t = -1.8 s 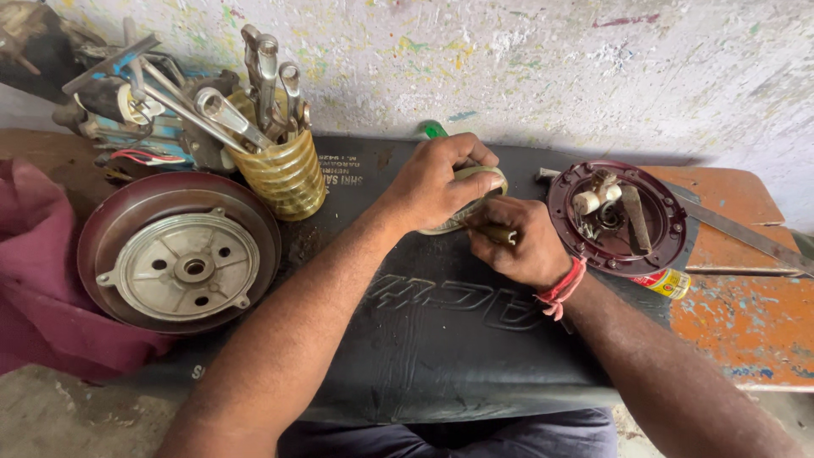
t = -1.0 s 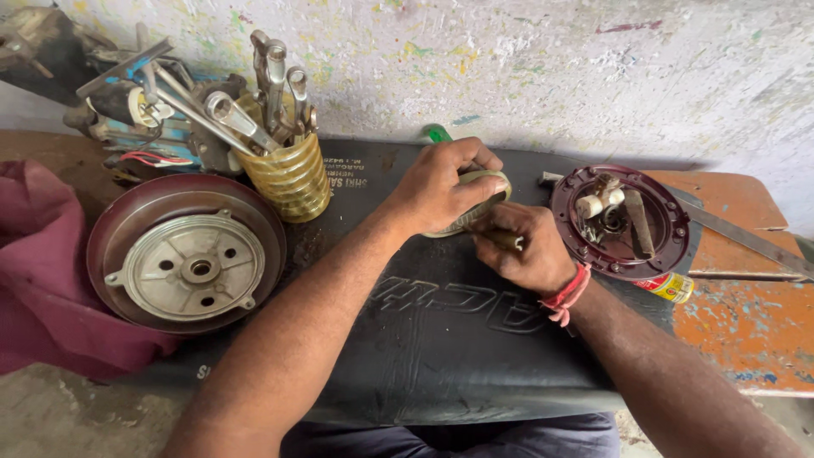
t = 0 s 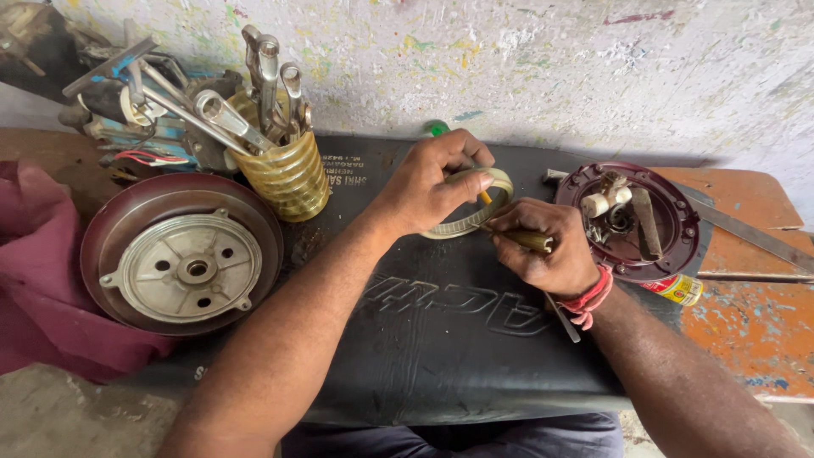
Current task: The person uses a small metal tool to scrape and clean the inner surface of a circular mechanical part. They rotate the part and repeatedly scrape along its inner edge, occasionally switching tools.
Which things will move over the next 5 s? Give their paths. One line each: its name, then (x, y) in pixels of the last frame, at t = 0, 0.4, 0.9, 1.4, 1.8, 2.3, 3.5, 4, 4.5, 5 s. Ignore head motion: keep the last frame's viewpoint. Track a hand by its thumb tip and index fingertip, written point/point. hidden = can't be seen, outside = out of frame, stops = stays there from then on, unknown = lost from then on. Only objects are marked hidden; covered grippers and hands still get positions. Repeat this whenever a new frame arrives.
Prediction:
small brass-coloured scraping tool: (525, 239) (506, 248) (502, 249) (496, 246) (499, 250) (515, 244) (500, 242) (502, 244) (501, 253) (525, 238)
right hand: (501, 246)/(499, 231) (487, 253)/(482, 238) (485, 253)/(479, 235) (478, 251)/(476, 234) (483, 259)/(478, 239) (492, 249)/(487, 232) (481, 250)/(476, 234) (479, 250)/(475, 236) (481, 264)/(478, 248) (498, 245)/(498, 230)

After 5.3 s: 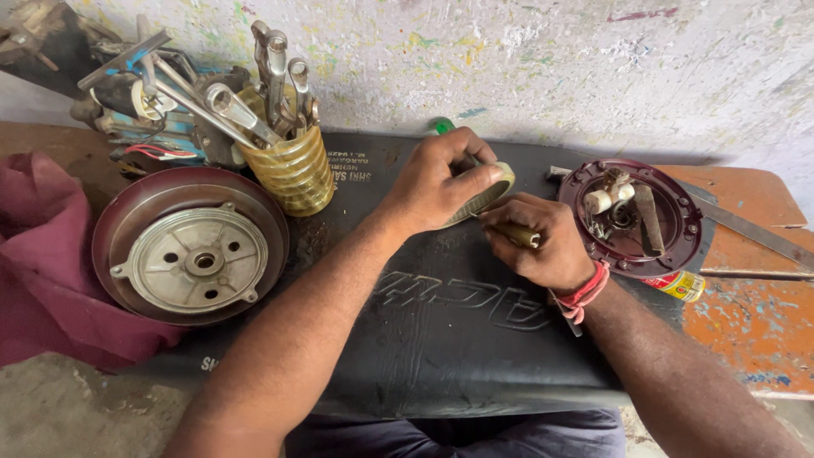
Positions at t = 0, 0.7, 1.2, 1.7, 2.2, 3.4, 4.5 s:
small brass-coloured scraping tool: (515, 233) (505, 237) (500, 234) (497, 235) (504, 240) stops
right hand: (497, 241)/(490, 224) (488, 243)/(481, 229) (480, 239)/(476, 222) (481, 239)/(479, 222) (485, 245)/(479, 225) stops

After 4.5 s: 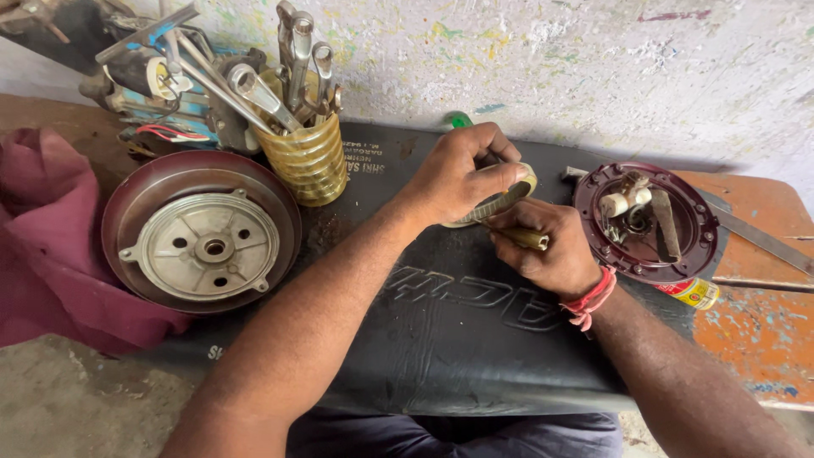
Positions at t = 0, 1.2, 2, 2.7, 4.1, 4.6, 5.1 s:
small brass-coloured scraping tool: (521, 235) (514, 231) (547, 233) (518, 238) (511, 233) (508, 234) (521, 238)
left hand: (522, 174)/(511, 165) (518, 171)/(507, 166) (504, 176)/(511, 157) (512, 174)/(511, 160) stops
right hand: (498, 244)/(497, 226) (491, 237)/(491, 220) (521, 239)/(518, 222) (495, 245)/(490, 227) (491, 242)/(486, 224) (489, 242)/(483, 225) (499, 242)/(497, 226)

